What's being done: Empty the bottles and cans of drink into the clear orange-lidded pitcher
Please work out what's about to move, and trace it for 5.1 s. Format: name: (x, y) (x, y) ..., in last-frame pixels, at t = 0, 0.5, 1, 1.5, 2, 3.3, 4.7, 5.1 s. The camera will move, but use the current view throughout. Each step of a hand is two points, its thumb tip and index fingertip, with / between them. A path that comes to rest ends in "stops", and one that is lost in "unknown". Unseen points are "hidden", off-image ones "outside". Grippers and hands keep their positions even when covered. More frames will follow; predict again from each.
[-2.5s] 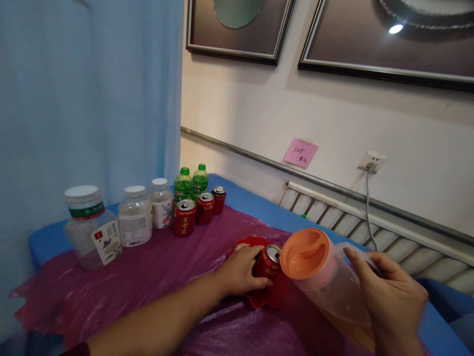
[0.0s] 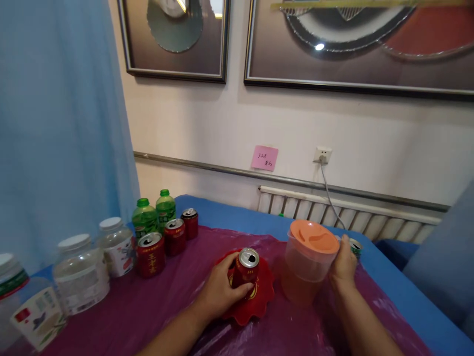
red drink can: (246, 270) (246, 269) (252, 272) (259, 282) (259, 286) (363, 259) (366, 265) (366, 265)
left hand: (249, 286)/(246, 256) (248, 283)/(242, 249) (252, 287)/(246, 246) (249, 298)/(254, 255) (249, 297)/(257, 260) (235, 259)/(238, 252) (204, 227)/(204, 222) (171, 237)/(168, 220)
right hand: (341, 234)/(331, 244) (344, 229)/(355, 228) (250, 293)/(263, 256) (254, 300)/(263, 266) (254, 300)/(265, 267) (358, 252)/(370, 254) outside outside

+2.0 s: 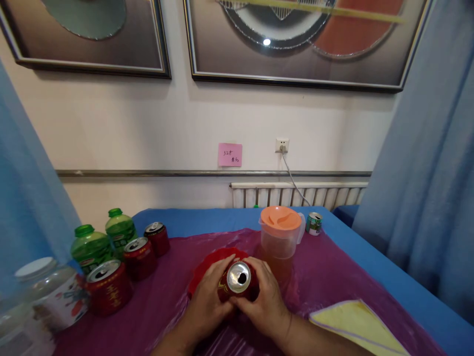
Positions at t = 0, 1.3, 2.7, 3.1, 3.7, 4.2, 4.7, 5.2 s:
red drink can: (240, 282) (324, 230) (326, 234) stops
red drink can with gold lettering: (109, 287) (109, 287) (109, 287) (111, 281) (114, 273) (219, 276) (235, 263) (231, 263)
left hand: (233, 297)/(235, 258) (214, 266)/(216, 257) (171, 243)/(172, 238) (131, 266)/(124, 247) (124, 268)/(116, 259) (228, 273)/(215, 241) (227, 278)/(232, 256) (237, 285)/(235, 251)
right hand: (237, 297)/(242, 263) (319, 225)/(328, 224) outside outside unknown

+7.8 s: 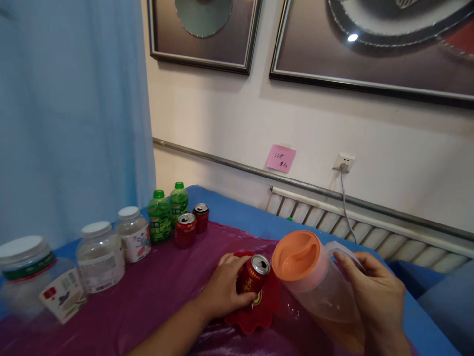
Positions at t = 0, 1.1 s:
left hand: (253, 300)/(256, 260) (256, 310)/(257, 266)

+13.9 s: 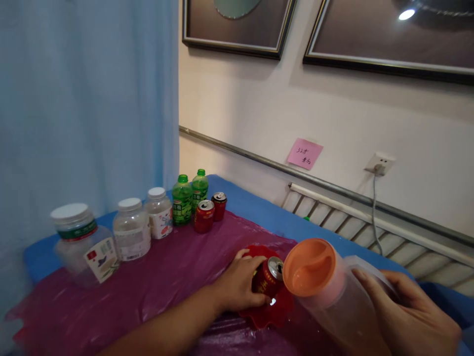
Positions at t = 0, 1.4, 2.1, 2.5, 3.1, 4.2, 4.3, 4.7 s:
right hand: (357, 269)/(369, 278) (361, 262)/(360, 274) (355, 268)/(358, 277) (357, 267)/(363, 276) (356, 265)/(363, 278) stops

